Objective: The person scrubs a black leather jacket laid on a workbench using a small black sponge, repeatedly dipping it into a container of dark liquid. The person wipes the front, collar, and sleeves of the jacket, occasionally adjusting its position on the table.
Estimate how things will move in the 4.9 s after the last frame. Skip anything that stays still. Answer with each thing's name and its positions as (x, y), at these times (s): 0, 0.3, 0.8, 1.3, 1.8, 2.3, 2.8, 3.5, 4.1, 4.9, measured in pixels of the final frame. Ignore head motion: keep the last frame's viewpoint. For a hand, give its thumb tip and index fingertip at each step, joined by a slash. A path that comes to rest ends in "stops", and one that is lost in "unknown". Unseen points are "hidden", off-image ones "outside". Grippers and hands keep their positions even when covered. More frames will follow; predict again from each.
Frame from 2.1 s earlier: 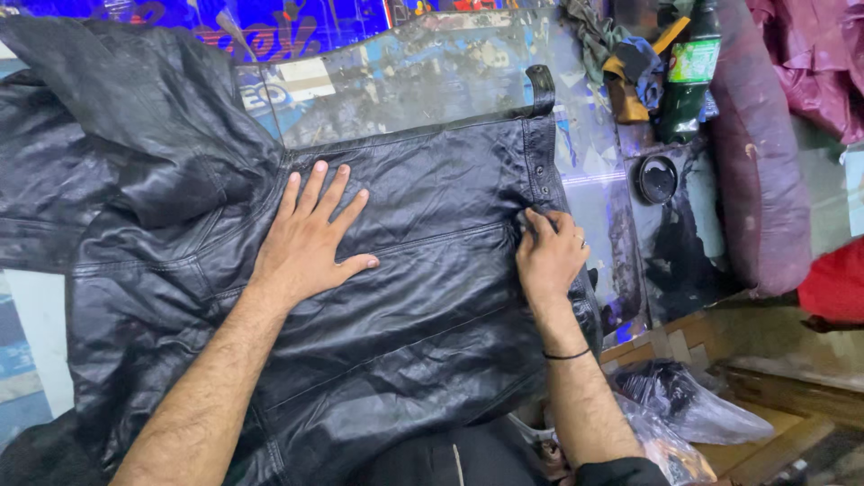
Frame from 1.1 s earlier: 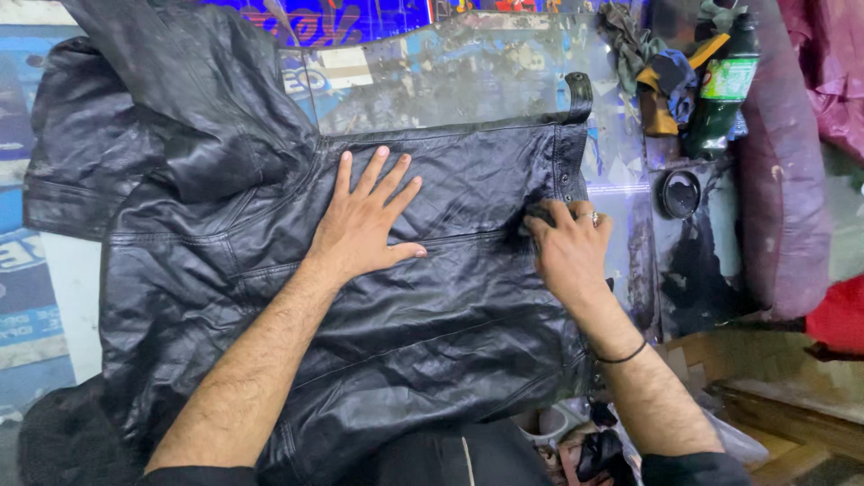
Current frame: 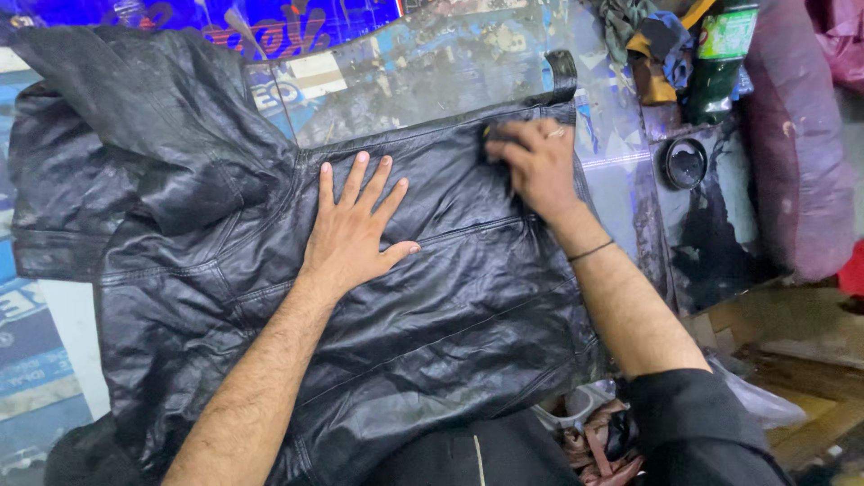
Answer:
small black sponge: (497, 136) (519, 101) (451, 127) (456, 150) (551, 192) (687, 180) (687, 250) (694, 259) (703, 265) (483, 172)
left hand: (418, 249)/(404, 181) (418, 250)/(402, 182) (375, 225)/(349, 155) (376, 219)/(348, 147) (376, 213)/(353, 147) (353, 215)/(332, 154) (354, 222)/(329, 162) (364, 214)/(344, 154) (395, 220)/(379, 162) (395, 246)/(368, 167)
right hand: (515, 150)/(499, 143) (525, 122)/(510, 111) (472, 137)/(451, 131) (484, 163)/(461, 148) (559, 213)/(545, 199) (692, 193)/(702, 174) (684, 256)/(682, 245) (704, 266)/(705, 254) (697, 271)/(710, 256) (481, 187)/(469, 169)

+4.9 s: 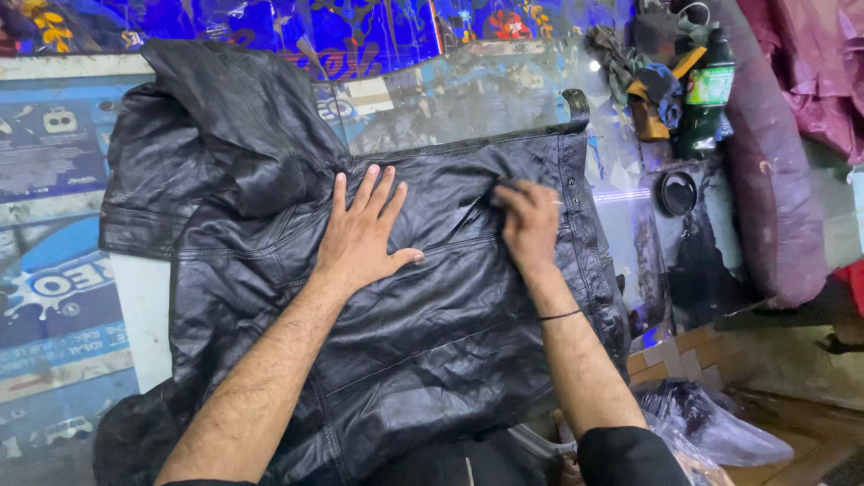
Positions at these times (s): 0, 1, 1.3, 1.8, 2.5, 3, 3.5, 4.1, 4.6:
small black sponge: (502, 194) (524, 186) (539, 160) (439, 230) (511, 227) (419, 265) (423, 262) (577, 227) (564, 231)
left hand: (420, 258)/(399, 184) (419, 262)/(396, 181) (390, 271)/(383, 194) (370, 286)/(346, 209) (365, 288)/(343, 213) (368, 284)/(345, 209) (366, 282)/(345, 209) (362, 285)/(339, 213) (355, 286)/(332, 216)
right hand: (500, 208)/(490, 191) (517, 210)/(508, 196) (524, 181)/(520, 161) (451, 248)/(433, 236) (504, 252)/(494, 233) (430, 280)/(427, 257) (432, 284)/(430, 260) (563, 232)/(571, 215) (558, 240)/(564, 226)

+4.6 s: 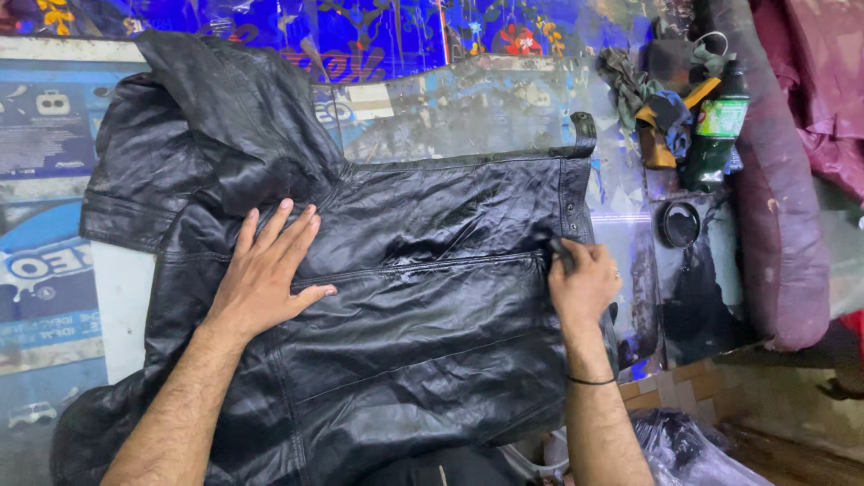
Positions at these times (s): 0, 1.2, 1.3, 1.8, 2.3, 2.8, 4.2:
small black sponge: (560, 250) (381, 154) (355, 179) (446, 175) (398, 176) (360, 199) (434, 190)
left hand: (334, 292)/(316, 218) (321, 206)/(302, 130) (319, 208)/(301, 128) (320, 211)/(310, 134) (322, 207)/(332, 144) (316, 201)/(307, 133) (309, 193)/(311, 132)
right hand: (554, 258)/(560, 244) (386, 183)/(367, 174) (384, 191)/(361, 181) (445, 195)/(428, 179) (410, 199)/(388, 181) (382, 213)/(359, 209) (436, 215)/(428, 191)

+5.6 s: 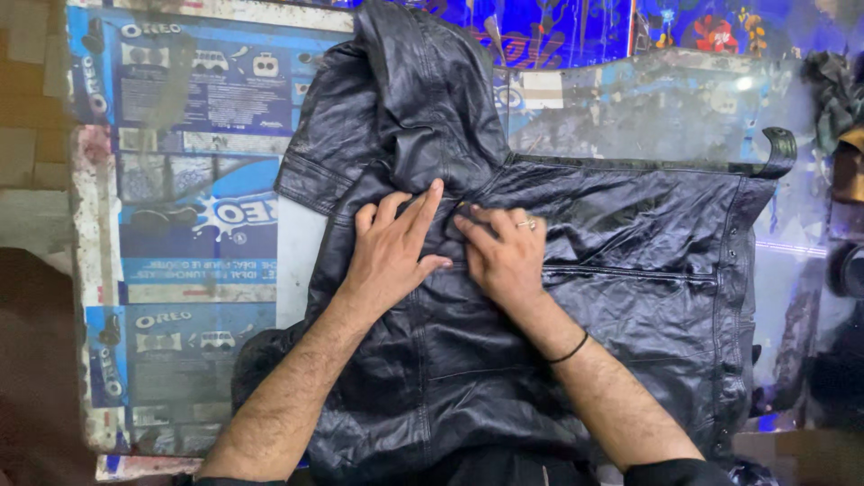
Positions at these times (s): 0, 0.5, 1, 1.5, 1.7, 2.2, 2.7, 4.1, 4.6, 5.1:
small black sponge: (466, 216) (475, 209) (413, 236) (425, 223) (421, 255) (419, 224) (418, 252) (501, 260) (490, 259) (502, 257)
left hand: (448, 268)/(436, 184) (410, 277)/(413, 201) (405, 286)/(394, 195) (402, 287)/(386, 194) (405, 287)/(388, 193) (414, 287)/(374, 209) (415, 293)/(374, 209) (408, 295)/(377, 209) stops
right hand: (480, 228)/(470, 206) (462, 225)/(466, 201) (430, 247)/(426, 219) (435, 246)/(419, 224) (452, 267)/(423, 261) (435, 237)/(413, 225) (456, 258)/(434, 259) (519, 262)/(496, 266) (519, 267)/(500, 264) (538, 265)/(514, 260)

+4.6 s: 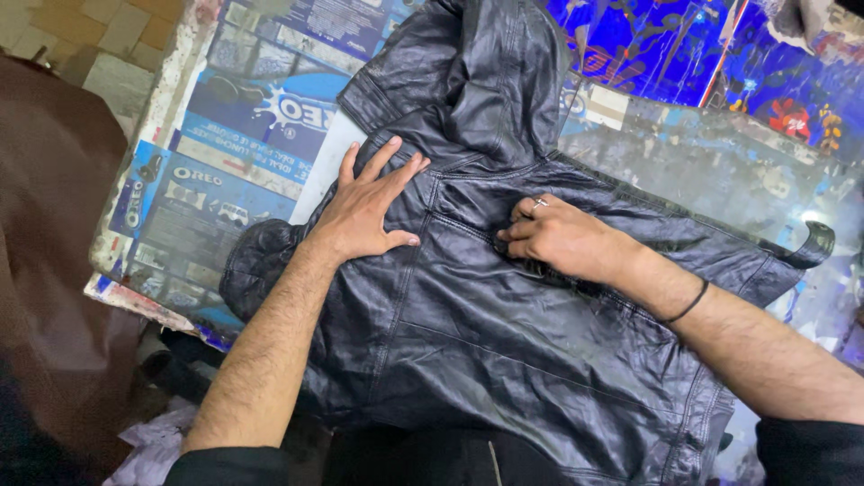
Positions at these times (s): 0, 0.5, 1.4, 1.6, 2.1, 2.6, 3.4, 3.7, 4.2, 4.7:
small black sponge: (504, 243) (516, 244) (436, 211) (479, 231) (610, 274) (650, 249) (523, 189) (502, 175) (501, 232) (596, 233)
left hand: (414, 248)/(420, 153) (415, 245)/(420, 151) (421, 243)/(424, 159) (421, 244)/(427, 158) (430, 238)/(443, 167) (441, 251)/(440, 169) (444, 258)/(444, 177) (443, 259)/(438, 173) (439, 251)/(426, 168) (436, 249)/(427, 173)
right hand: (528, 259)/(510, 252) (547, 262)/(526, 252) (459, 235)/(439, 224) (502, 256)/(485, 246) (637, 289)/(612, 275) (624, 270)/(617, 246) (531, 210)/(516, 192) (500, 205)/(483, 185) (510, 264)/(493, 240) (576, 253)/(570, 235)

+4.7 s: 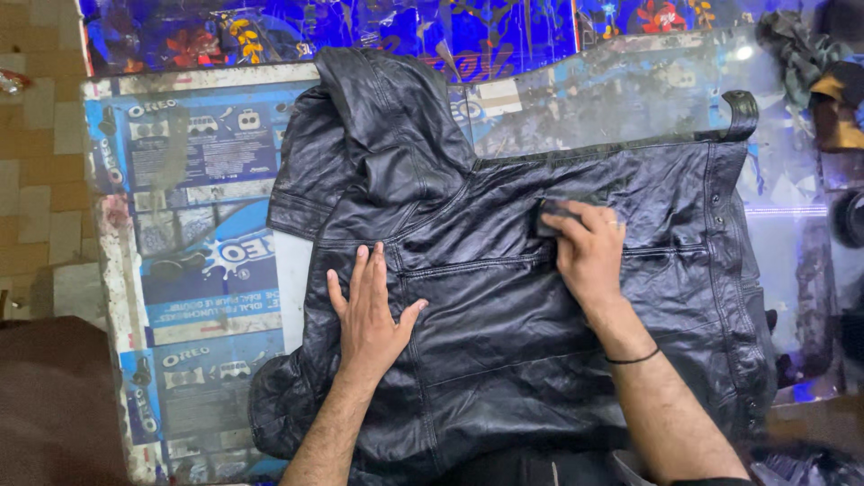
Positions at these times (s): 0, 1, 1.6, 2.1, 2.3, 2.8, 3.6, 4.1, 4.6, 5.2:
small black sponge: (553, 216) (474, 214) (396, 282) (508, 187) (577, 136) (639, 152) (753, 229) (628, 243) (518, 262) (642, 257)
left hand: (425, 305)/(378, 251) (409, 230)/(389, 174) (381, 210)/(373, 154) (467, 152)/(494, 109) (467, 151)/(472, 116) (461, 159)/(461, 117) (454, 169)/(458, 133) (432, 304)/(419, 229) stops
right hand: (547, 242)/(532, 230) (486, 235)/(464, 223) (428, 292)/(399, 280) (535, 205)/(523, 186) (563, 161)/(554, 137) (645, 185)/(634, 163) (734, 249)/(733, 228) (631, 265)/(615, 252) (562, 266)/(540, 253) (679, 271)/(664, 253)

